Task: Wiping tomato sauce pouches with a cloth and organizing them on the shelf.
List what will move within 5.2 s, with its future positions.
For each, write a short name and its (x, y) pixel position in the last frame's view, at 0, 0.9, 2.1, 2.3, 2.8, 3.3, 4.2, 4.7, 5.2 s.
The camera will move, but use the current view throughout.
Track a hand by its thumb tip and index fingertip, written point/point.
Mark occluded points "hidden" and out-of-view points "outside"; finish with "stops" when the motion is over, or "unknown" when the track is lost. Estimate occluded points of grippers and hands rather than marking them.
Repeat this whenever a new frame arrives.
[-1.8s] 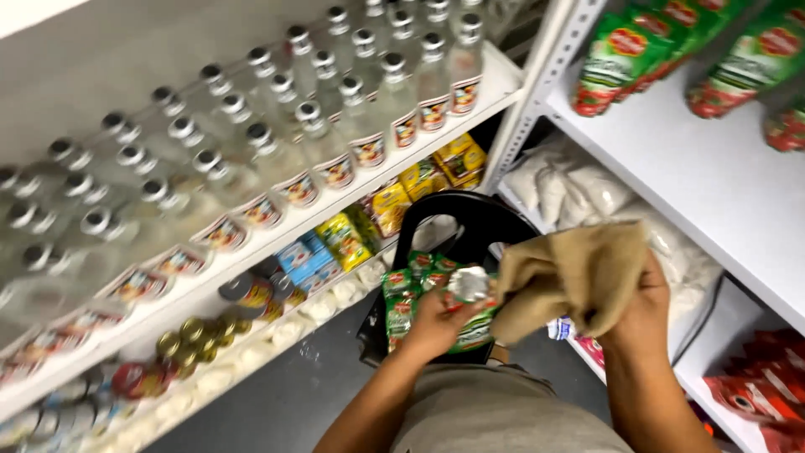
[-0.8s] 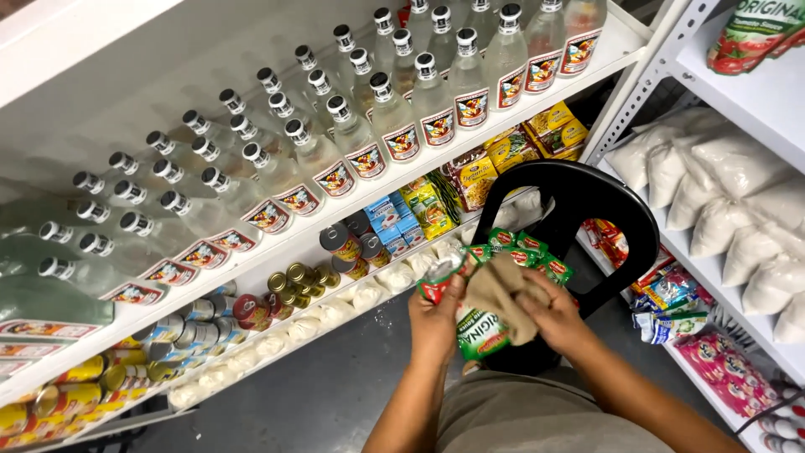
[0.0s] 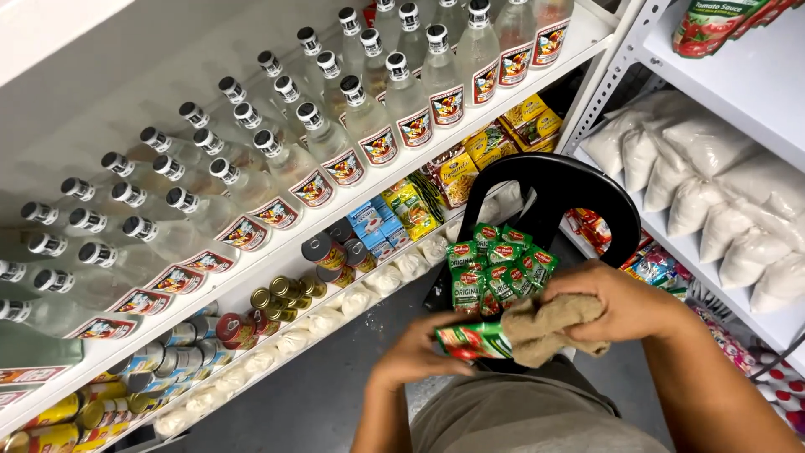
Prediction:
tan cloth: (548, 327) (501, 282) (735, 299) outside outside outside outside outside (545, 269)
green tomato sauce pouch: (478, 341) (494, 333) outside outside outside outside outside outside outside
left hand: (470, 377)/(478, 322) (498, 325)/(502, 320) (795, 222)/(801, 189) outside outside outside outside (598, 239)/(588, 214) (460, 404)/(447, 397)
right hand: (573, 333)/(548, 311) (507, 263)/(502, 239) (723, 266)/(721, 238) outside outside outside outside (798, 165)/(804, 130) (540, 257)/(543, 248)

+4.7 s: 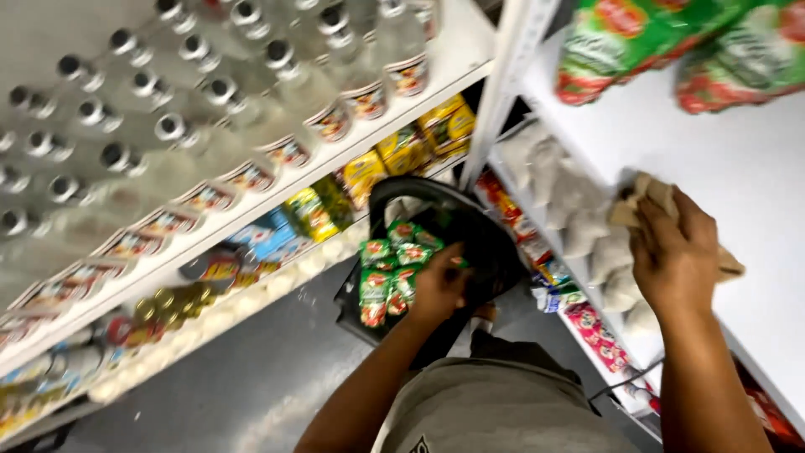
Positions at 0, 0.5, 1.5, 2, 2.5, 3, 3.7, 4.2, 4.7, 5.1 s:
tan cloth: (654, 211) (449, 275) (399, 338) (374, 314) (296, 328) (348, 369) (412, 329) (507, 341) (605, 312) (701, 222)
green tomato sauce pouch: hidden hidden (320, 299) outside (248, 301) outside outside (395, 361) (720, 316) outside
left hand: (465, 277)/(458, 249) (351, 406)/(343, 397) (378, 320)/(366, 286) (374, 388)/(402, 350) (329, 311)/(327, 282) (306, 352)/(277, 304) (327, 356)/(347, 321) (394, 278)/(397, 257) (664, 253)/(662, 240) (718, 112)/(686, 84)
right hand: (638, 234)/(646, 201) (445, 263)/(451, 252) (391, 321)/(397, 291) (372, 309)/(375, 302) (298, 392)/(286, 336) (342, 314)/(335, 315) (413, 305)/(409, 285) (501, 337)/(500, 321) (603, 287)/(602, 265) (711, 161)/(722, 159)

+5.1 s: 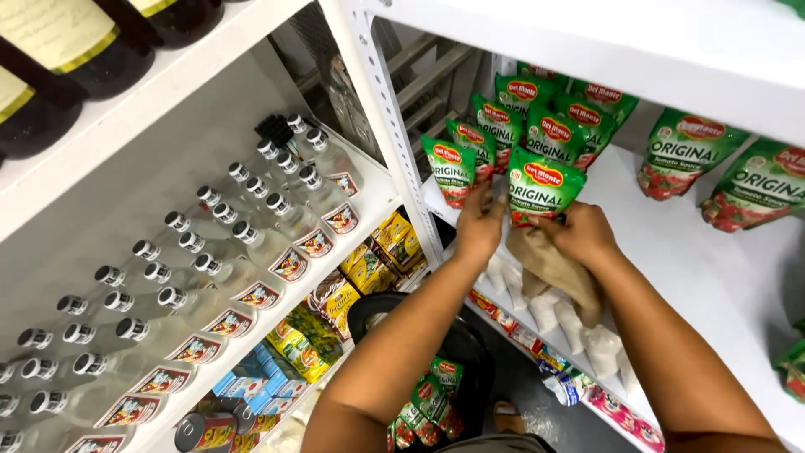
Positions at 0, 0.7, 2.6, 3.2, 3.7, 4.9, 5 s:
tan cloth: (556, 268) (537, 261) (380, 419) (364, 370) (378, 327) (414, 357) (442, 354)
green tomato sauce pouch: (540, 191) (526, 166) hidden (529, 157) stops
green tomato sauce pouch: hidden hidden hidden (321, 418) (328, 382) (358, 373) (357, 370)
left hand: (510, 198)/(493, 186) (516, 198)/(506, 191) outside (325, 403)/(337, 385) (305, 370)/(341, 347) (349, 350)/(375, 347) (342, 345)/(365, 341)
right hand: (536, 226)/(548, 222) (526, 211)/(538, 196) (385, 427)/(385, 421) (378, 333)/(372, 326) (385, 358)/(386, 322) (406, 363)/(411, 341) (443, 368)/(439, 327)

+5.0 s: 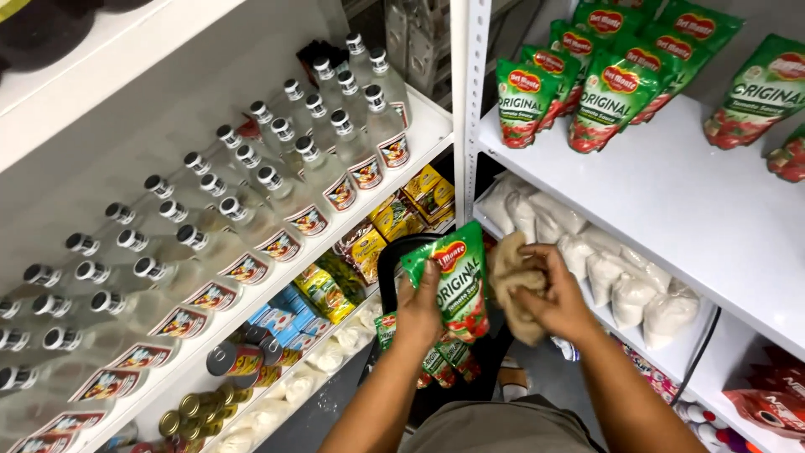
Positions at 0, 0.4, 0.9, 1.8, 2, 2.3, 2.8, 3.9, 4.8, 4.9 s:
tan cloth: (516, 284) (593, 295) (594, 204) (796, 172) (790, 184) (728, 301) (509, 270) (443, 301) (626, 305) (689, 300)
green tomato sauce pouch: (454, 284) (568, 226) (596, 135) (587, 114) stops
green tomato sauce pouch: (790, 157) (790, 157) (790, 157) outside outside (742, 229) (422, 300) (434, 262) (581, 236) (628, 228)
left hand: (433, 262)/(446, 263) (573, 206)/(571, 201) (569, 153)/(550, 148) (561, 216)/(552, 195) (553, 254)/(553, 242) (547, 291)/(545, 262) (449, 307)/(443, 289) (455, 290)/(459, 270) (552, 262)/(562, 251) (588, 251)/(598, 241)
right hand: (515, 298)/(515, 259) (579, 276)/(584, 251) (592, 169)/(606, 175) outside outside (745, 255)/(744, 243) (532, 247)/(524, 229) (457, 315)/(451, 282) (652, 285)/(618, 284) (725, 264)/(679, 275)

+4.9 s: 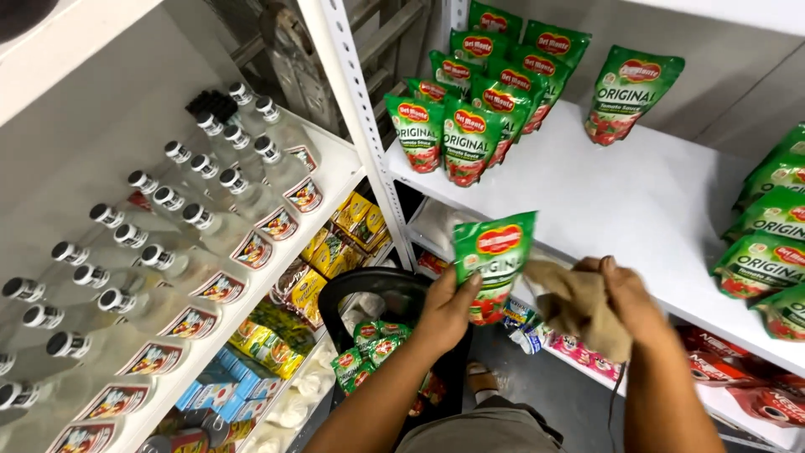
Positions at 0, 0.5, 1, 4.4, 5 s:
tan cloth: (579, 306) (599, 223) (627, 223) hidden (453, 327)
green tomato sauce pouch: (492, 264) (568, 165) (579, 160) (575, 124) (575, 124)
left hand: (478, 281)/(487, 269) (550, 190)/(530, 158) (558, 209)/(537, 166) unknown
right hand: (598, 268)/(568, 283) (593, 187)/(587, 186) (604, 193)/(603, 193) unknown

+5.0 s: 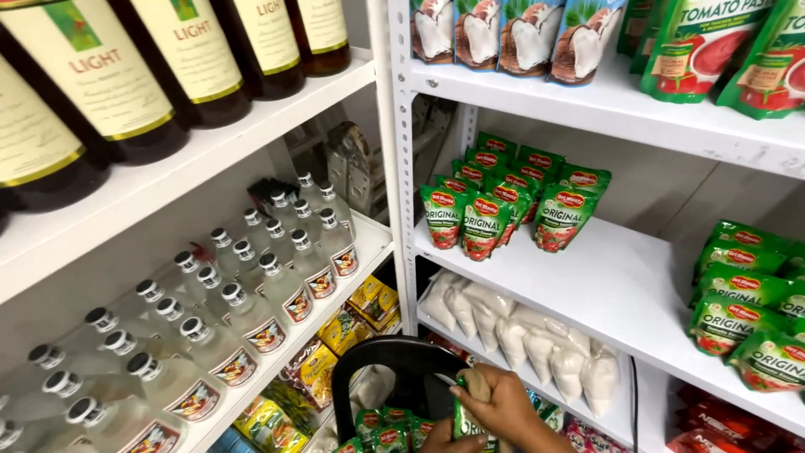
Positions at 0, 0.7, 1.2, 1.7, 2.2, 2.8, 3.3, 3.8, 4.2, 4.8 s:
tan cloth: (479, 388) (525, 412) (561, 432) (572, 298) (561, 288) (484, 404) (420, 443) outside outside (429, 441)
green tomato sauce pouch: (470, 422) (422, 390) (513, 393) (554, 247) (548, 230) (524, 228) stops
green tomato sauce pouch: hidden hidden hidden hidden hidden hidden hidden hidden outside (395, 385)
left hand: (475, 442)/(486, 428) (417, 400)/(416, 389) (506, 386)/(501, 344) (547, 289)/(534, 259) (548, 285)/(541, 250) outside outside outside outside (381, 398)/(404, 392)

